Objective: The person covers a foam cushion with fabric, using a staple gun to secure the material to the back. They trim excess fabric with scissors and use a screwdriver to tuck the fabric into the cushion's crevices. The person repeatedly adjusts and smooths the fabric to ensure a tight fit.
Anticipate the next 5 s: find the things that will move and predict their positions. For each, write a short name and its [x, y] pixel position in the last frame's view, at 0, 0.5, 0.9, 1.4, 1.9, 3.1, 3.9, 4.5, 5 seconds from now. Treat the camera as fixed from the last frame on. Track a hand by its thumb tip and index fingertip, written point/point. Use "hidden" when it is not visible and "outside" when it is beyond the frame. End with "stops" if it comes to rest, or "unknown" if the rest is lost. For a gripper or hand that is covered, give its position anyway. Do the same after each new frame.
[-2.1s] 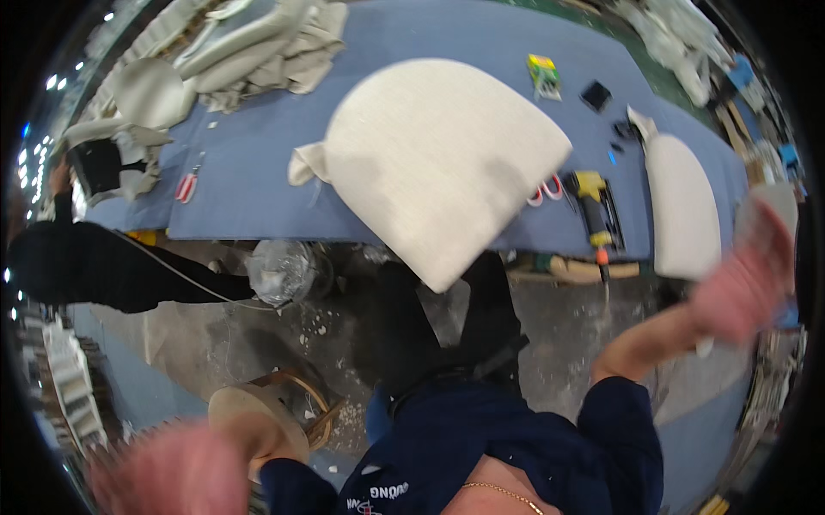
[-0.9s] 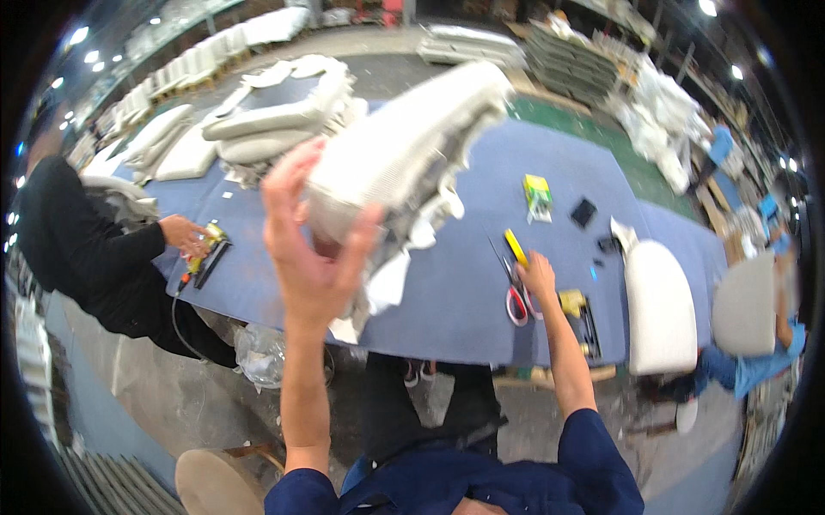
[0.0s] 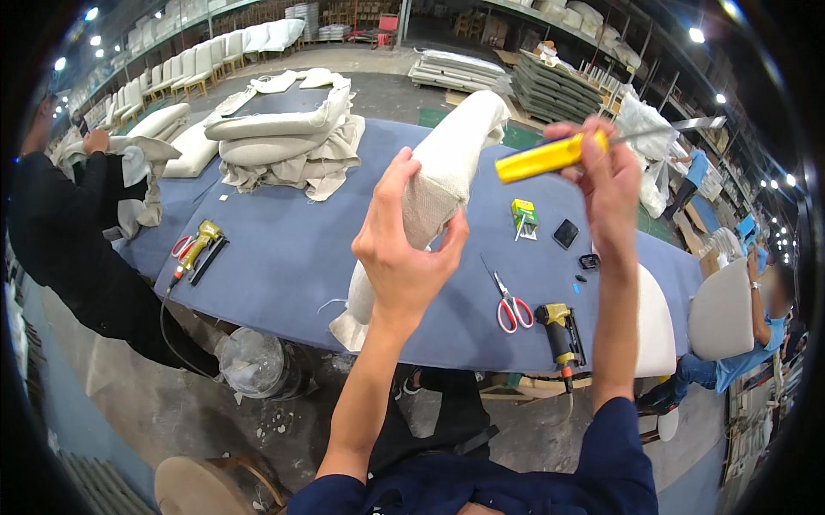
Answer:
cream fabric-covered seat cushion: [432, 200] [432, 201] [417, 206] [399, 202] [394, 174] [401, 168] [461, 166] [362, 170] [361, 185]
yellow-handled screwdriver: [593, 144] [718, 58] [557, 53] [524, 73] [591, 117] [589, 169] [497, 309] [496, 301] [510, 210]
left hand: [449, 206]/[413, 160] [451, 210]/[413, 161] [442, 220]/[405, 172] [425, 197]/[378, 152] [378, 151]/[344, 111] [356, 103]/[360, 114] [389, 123]/[378, 104] [359, 137]/[330, 117] [364, 144]/[333, 97]
right hand: [589, 133]/[574, 122] [711, 64]/[668, 18] [602, 32]/[563, 13] [569, 68]/[528, 35] [607, 111]/[573, 93] [592, 166]/[583, 139] [492, 314]/[499, 309] [496, 304]/[491, 303] [515, 220]/[509, 206]

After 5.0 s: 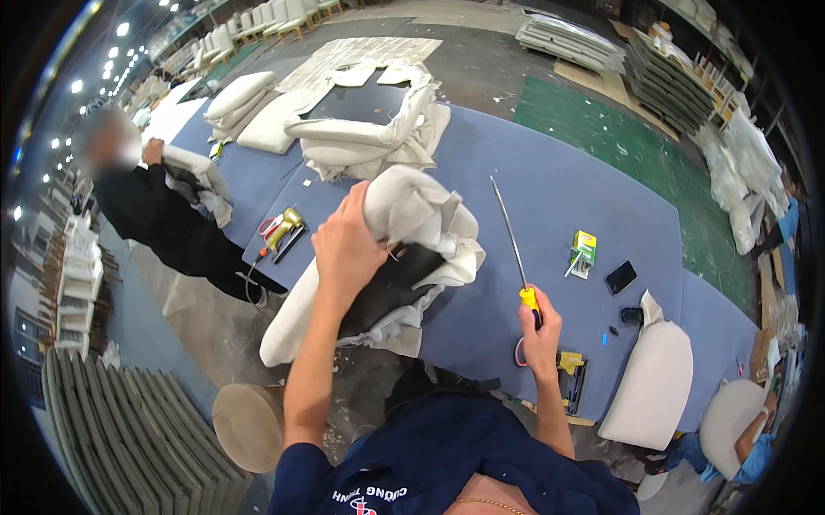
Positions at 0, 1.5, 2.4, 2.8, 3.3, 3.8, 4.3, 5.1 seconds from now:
cream fabric-covered seat cushion: [387, 270] [387, 260] [395, 263] [401, 259] [411, 256] [412, 260] [403, 263] [440, 264]
yellow-handled screwdriver: [526, 291] [490, 303] [570, 296] [491, 284] [472, 289] [487, 312] [530, 306] [546, 301]
left hand: [393, 234]/[366, 187] [394, 204]/[383, 172] [439, 200]/[423, 169] [418, 199]/[406, 170] [417, 204]/[408, 171] [413, 208]/[405, 174] [415, 212]/[406, 179] [465, 204]/[447, 173]
right hand: [523, 306]/[526, 287] [495, 325]/[502, 295] [583, 331]/[582, 283] [490, 304]/[499, 278] [467, 305]/[477, 280] [487, 333]/[498, 302] [536, 330]/[539, 300] [543, 317]/[554, 298]

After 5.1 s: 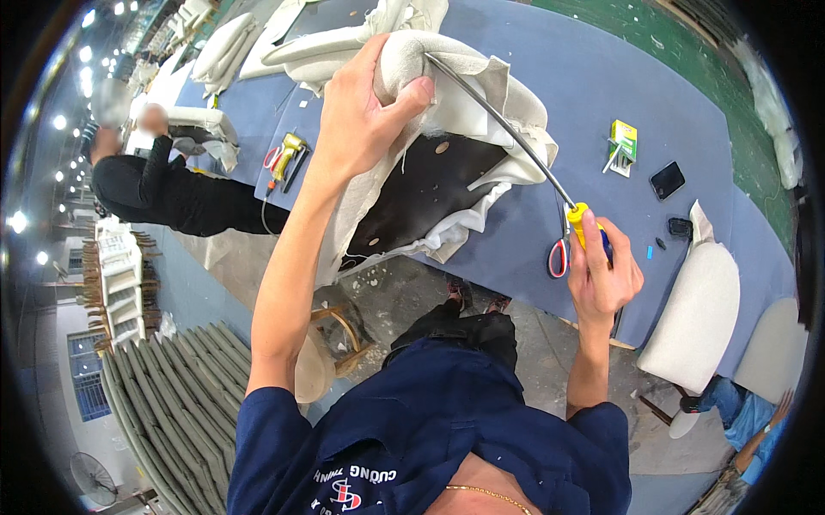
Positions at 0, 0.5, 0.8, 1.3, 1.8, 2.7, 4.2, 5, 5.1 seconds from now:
cream fabric-covered seat cushion: [419, 167] [454, 153] [438, 147] [422, 139] [427, 107] [440, 98] [430, 131] [419, 142] [404, 148]
yellow-handled screwdriver: [575, 210] [494, 171] [500, 166] [497, 154] [464, 143] [445, 165] [480, 197] [502, 197] [533, 195]
left hand: [435, 84]/[412, 51] [425, 53]/[410, 33] [427, 51]/[415, 27] [458, 38]/[436, 28] [444, 35]/[427, 14] [442, 51]/[427, 27] [423, 70]/[433, 37] [443, 88]/[441, 68] [462, 95]/[460, 75]
right hand: [573, 230]/[584, 208] [493, 190]/[511, 166] [497, 182]/[515, 160] [491, 164]/[503, 148] [458, 151]/[460, 149] [450, 167]/[432, 195] [496, 196]/[469, 210] [502, 204]/[505, 220] [523, 192]/[527, 207]

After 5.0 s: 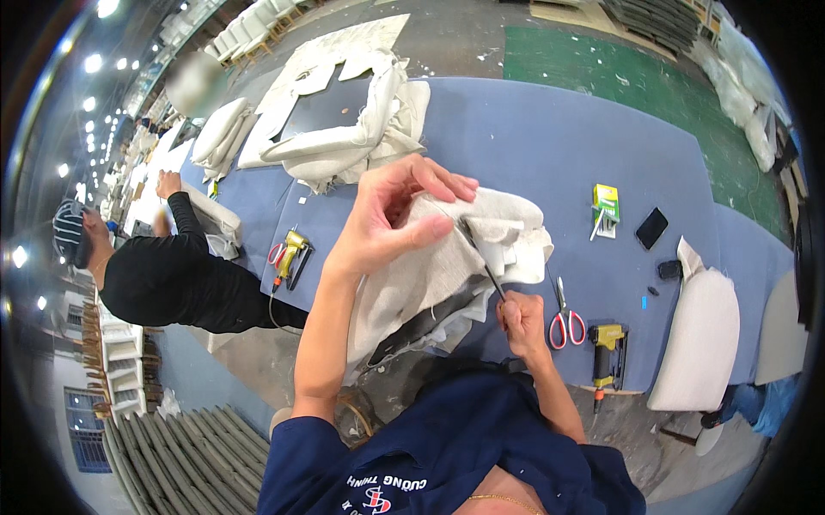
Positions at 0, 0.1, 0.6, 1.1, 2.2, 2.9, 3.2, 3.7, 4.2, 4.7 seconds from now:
cream fabric-covered seat cushion: [432, 277] [419, 280] [403, 294] [414, 290] [403, 256] [417, 263] [410, 260] [395, 263] [390, 277] [397, 271]
yellow-handled screwdriver: [501, 294] [527, 289] [508, 291] [555, 315] [546, 303] stops
thin metal rod: hidden hidden hidden hidden hidden hidden hidden [560, 206] [449, 245] [415, 317]
left hand: [449, 226]/[445, 204] [466, 230]/[462, 209] [474, 217]/[472, 202] [467, 239]/[466, 215] [397, 204]/[408, 186] [286, 207]/[296, 195] [299, 216]/[305, 217] [350, 183]/[354, 201] [375, 206]/[379, 201] [374, 275]/[376, 256]
right hand: [502, 300]/[505, 313] [519, 287]/[524, 298] [517, 290]/[506, 314] [581, 295]/[544, 336] [575, 312]/[580, 308] [585, 291]/[589, 290] [543, 278]/[548, 272] [604, 199]/[593, 198] [519, 264]/[483, 245] [437, 353]/[414, 337]

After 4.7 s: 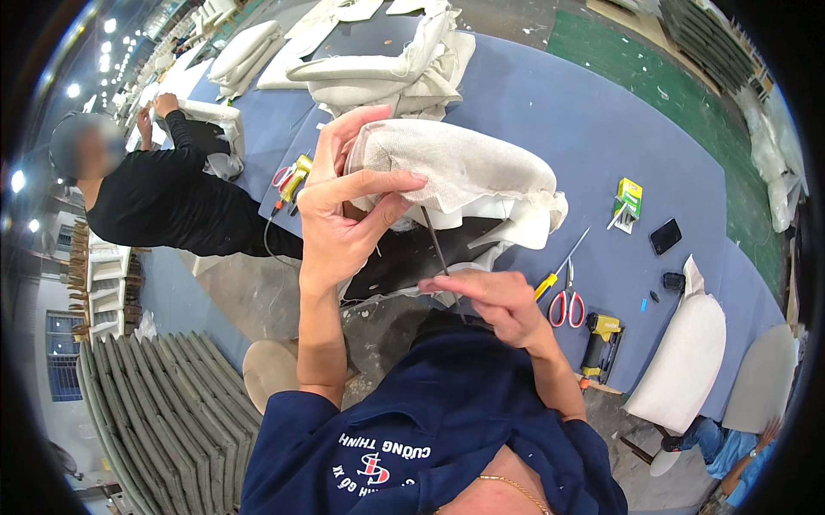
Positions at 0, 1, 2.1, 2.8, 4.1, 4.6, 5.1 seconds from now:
cream fabric-covered seat cushion: [438, 200] [477, 223] [471, 253] [447, 222] [396, 210] [475, 185] [433, 199]
thin metal rod: [441, 257] hidden hidden [538, 283] hidden hidden hidden
left hand: [408, 201]/[421, 177] [467, 265]/[490, 249] [493, 279]/[459, 185] [428, 216]/[405, 139] [391, 223]/[373, 213] [384, 155]/[360, 123] [322, 134]/[300, 104]
right hand: [457, 303]/[439, 279] [506, 292]/[504, 278] [571, 324]/[560, 298] [557, 295]/[549, 287] [417, 228]/[403, 207] [408, 237]/[408, 224] [630, 305]/[636, 304]

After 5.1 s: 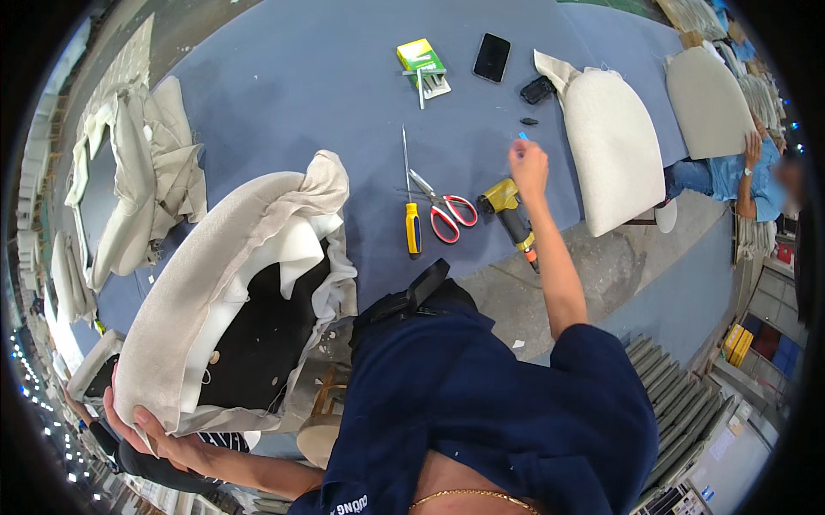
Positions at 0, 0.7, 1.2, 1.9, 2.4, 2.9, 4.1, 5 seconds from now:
cream fabric-covered seat cushion: [232, 309] [211, 404] [261, 459] [261, 456] [263, 445] [235, 412] [225, 415] [231, 406]
small blue plastic piece: [522, 136] [401, 117] [259, 490] [304, 444] [308, 432] [311, 422] hidden hidden
yellow pneumatic staple gun: [509, 216] [509, 216] [509, 216] [509, 216] [509, 216] [502, 229] outside [366, 506]
left hand: [133, 405]/[108, 385] [208, 414]/[132, 408] [317, 428]/[202, 438] [317, 423]/[220, 442] [302, 410]/[202, 435] [207, 366]/[118, 356] [185, 371]/[117, 347] [216, 383]/[134, 363]
right hand: [510, 150]/[516, 143] [409, 108]/[417, 120] [252, 447]/[269, 445] [282, 419]/[312, 408] [497, 125]/[499, 123] [517, 191]/[529, 162] [251, 360]/[192, 373] [523, 249]/[473, 188]

